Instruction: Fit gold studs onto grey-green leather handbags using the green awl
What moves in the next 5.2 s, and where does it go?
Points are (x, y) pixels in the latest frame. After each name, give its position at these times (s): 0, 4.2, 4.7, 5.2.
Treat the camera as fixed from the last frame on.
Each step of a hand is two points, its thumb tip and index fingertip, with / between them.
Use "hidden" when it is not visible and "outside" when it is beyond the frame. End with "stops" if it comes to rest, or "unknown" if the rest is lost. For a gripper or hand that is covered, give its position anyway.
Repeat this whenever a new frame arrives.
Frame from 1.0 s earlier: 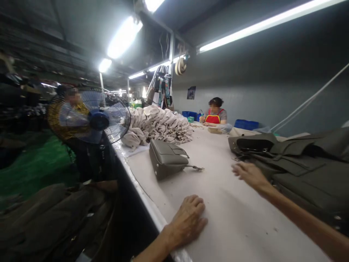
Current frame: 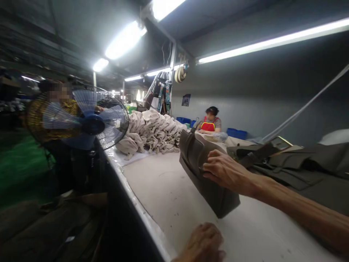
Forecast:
dark olive zippered lining pouch: hidden (37, 217) hidden outside
left hand: (222, 259)/(223, 246) outside unknown

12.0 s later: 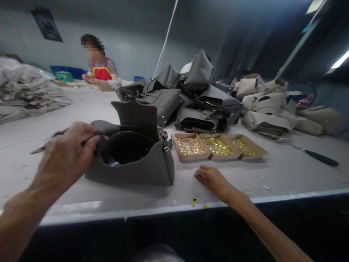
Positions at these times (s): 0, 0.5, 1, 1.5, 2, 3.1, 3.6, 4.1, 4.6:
grey-green leather handbag: (131, 156) (131, 160) (114, 157) (114, 155) (124, 164) (137, 161) (134, 161) (131, 158) (132, 158)
dark olive zippered lining pouch: (125, 148) (126, 148) (106, 155) (108, 153) (108, 159) (120, 146) (112, 149) (106, 148) (104, 146)
gold stud post: hidden hidden (79, 129) (79, 129) (95, 130) hidden hidden hidden hidden
left hand: (97, 138)/(94, 132) (92, 131)/(94, 130) (81, 132)/(82, 131) (83, 134)/(86, 132) (77, 144)/(81, 138) (83, 133)/(81, 136) (82, 131)/(88, 140) (81, 129)/(89, 137) (80, 128)/(91, 138)
right hand: (198, 176)/(197, 181) (158, 157)/(158, 167) (77, 130)/(86, 133) (73, 128)/(87, 131) (88, 128)/(98, 131) (95, 132)/(99, 133) (94, 139)/(94, 140) (93, 137)/(95, 140) (93, 135)/(95, 137)

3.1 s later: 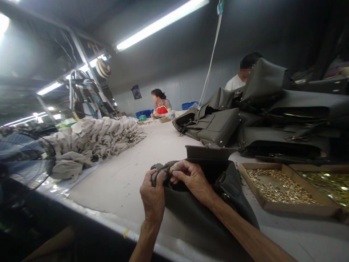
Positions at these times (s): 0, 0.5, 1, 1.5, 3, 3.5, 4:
grey-green leather handbag: (207, 207) (205, 207) (201, 202) (202, 203) (201, 179) (178, 161) (163, 214)
dark olive zippered lining pouch: (188, 186) (182, 188) (177, 186) (175, 184) (204, 170) (179, 168) (160, 222)
left hand: (162, 171)/(159, 171) (161, 169)/(164, 176) (160, 168)/(164, 173) (160, 167)/(166, 175) (166, 168)/(169, 168) (181, 147)/(186, 138) (175, 151)/(176, 157)

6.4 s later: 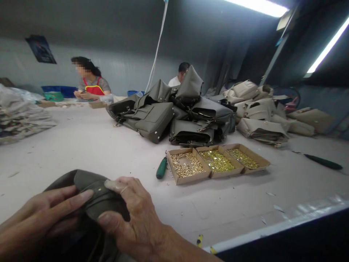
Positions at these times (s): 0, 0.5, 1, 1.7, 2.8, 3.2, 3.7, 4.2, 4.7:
grey-green leather handbag: (85, 218) (83, 223) (82, 228) outside outside outside outside outside outside
dark olive zippered lining pouch: hidden hidden (65, 254) outside outside outside outside outside outside
gold stud post: hidden hidden (90, 191) (81, 192) hidden hidden hidden hidden hidden
gold stud cap: hidden hidden hidden (81, 189) (84, 195) (80, 202) (62, 203) hidden hidden
right hand: (94, 219)/(105, 185) (184, 160)/(184, 161) (181, 163)/(183, 164) (88, 191)/(83, 198) (88, 197)/(98, 198) (81, 202)/(95, 203) (55, 204)/(80, 203) (63, 192)/(89, 193) (57, 199)/(79, 199)

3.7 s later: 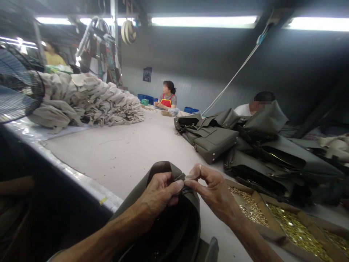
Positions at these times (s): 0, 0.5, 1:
grey-green leather handbag: (166, 222) (166, 215) (165, 213)
dark olive zippered lining pouch: (170, 233) (169, 226) (168, 225)

